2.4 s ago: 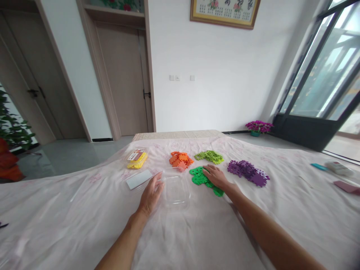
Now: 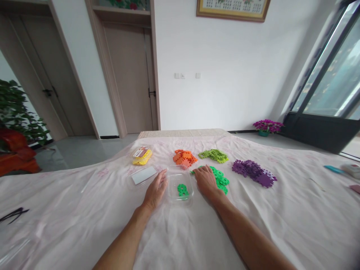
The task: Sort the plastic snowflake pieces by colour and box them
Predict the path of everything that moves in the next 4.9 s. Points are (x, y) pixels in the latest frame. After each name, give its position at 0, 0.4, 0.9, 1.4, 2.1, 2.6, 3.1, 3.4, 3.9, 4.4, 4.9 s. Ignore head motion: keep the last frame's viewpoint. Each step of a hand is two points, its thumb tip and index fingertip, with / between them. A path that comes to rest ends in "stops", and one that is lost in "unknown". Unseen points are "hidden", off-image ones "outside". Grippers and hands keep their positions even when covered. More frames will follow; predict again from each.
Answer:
green snowflake pieces: (193, 173) (191, 168) (174, 183) (174, 183) (174, 183) (174, 183) (174, 183) hidden hidden hidden hidden
green snowflake piece: hidden hidden hidden hidden (194, 179) (194, 178) (191, 171) (173, 191) hidden hidden hidden
right hand: (195, 174)/(193, 175) (193, 167)/(191, 164) (200, 172)/(198, 166) (198, 177)/(197, 172) (198, 179)/(191, 171) (196, 178)/(190, 174) (194, 171)/(191, 166) (192, 174)/(186, 170) (192, 183)/(190, 185) stops

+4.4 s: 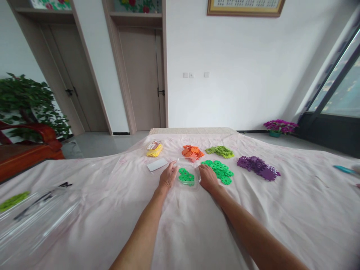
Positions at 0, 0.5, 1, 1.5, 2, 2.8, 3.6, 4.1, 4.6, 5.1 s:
right hand: (200, 176)/(197, 174) (199, 175)/(197, 174) (199, 175)/(198, 174) (199, 174)/(199, 174) (198, 175)/(199, 174) (200, 175)/(199, 173) (196, 175)/(195, 177) (197, 175)/(195, 178) (204, 164)/(204, 160) (203, 165)/(202, 167)

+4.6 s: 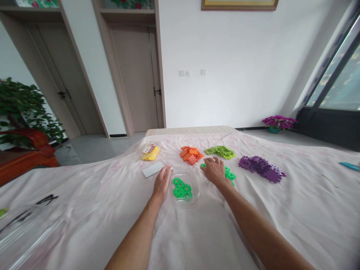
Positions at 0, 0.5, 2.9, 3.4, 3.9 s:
right hand: (203, 167)/(203, 162) (202, 168)/(201, 170) (199, 171)/(196, 166) stops

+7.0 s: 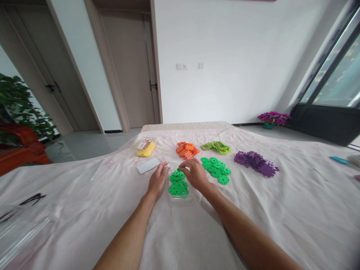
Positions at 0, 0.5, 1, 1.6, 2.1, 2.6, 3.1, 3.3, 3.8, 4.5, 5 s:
green snowflake piece: hidden hidden hidden (199, 164) (196, 166) (194, 168) (192, 167) (193, 166) (192, 160) (191, 157) hidden
right hand: (182, 168)/(179, 169) (186, 170)/(181, 172) (204, 161)/(206, 153) (198, 168)/(198, 162) (199, 169)/(197, 161) (198, 166)/(193, 161) (193, 170)/(192, 166) (194, 170)/(192, 164) (194, 159)/(192, 156) (195, 156)/(192, 153) (187, 167)/(182, 166)

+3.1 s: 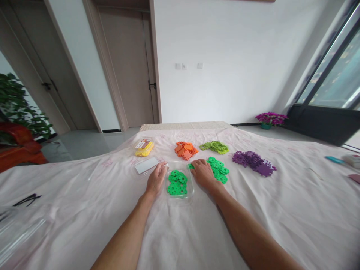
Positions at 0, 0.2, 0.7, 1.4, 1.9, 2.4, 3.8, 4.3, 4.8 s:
green snowflake piece: (191, 167) (191, 166) (190, 160) (190, 157) hidden hidden hidden hidden hidden
right hand: (192, 170)/(191, 165) (192, 170)/(191, 164) (193, 159)/(191, 155) (194, 155)/(191, 153) (186, 166)/(180, 166) (208, 159)/(214, 154) (200, 163)/(198, 160) (199, 171)/(197, 168) (199, 173)/(198, 169)

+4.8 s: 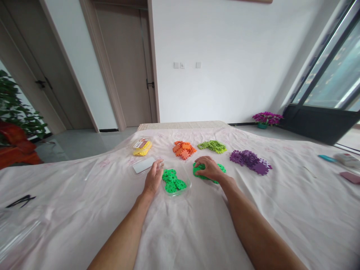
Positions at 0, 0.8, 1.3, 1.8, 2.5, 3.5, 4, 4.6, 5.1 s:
green snowflake pieces: (201, 167) (178, 167) (174, 172) hidden hidden hidden hidden hidden hidden
green snowflake piece: hidden hidden hidden (195, 167) (195, 166) (191, 162) (178, 171) hidden hidden
right hand: (197, 172)/(196, 168) (181, 166)/(180, 163) (196, 164)/(192, 158) (195, 169)/(193, 165) (196, 166)/(192, 163) (192, 161)/(191, 160) (179, 170)/(178, 168) (207, 162)/(202, 160) (209, 171)/(206, 163)

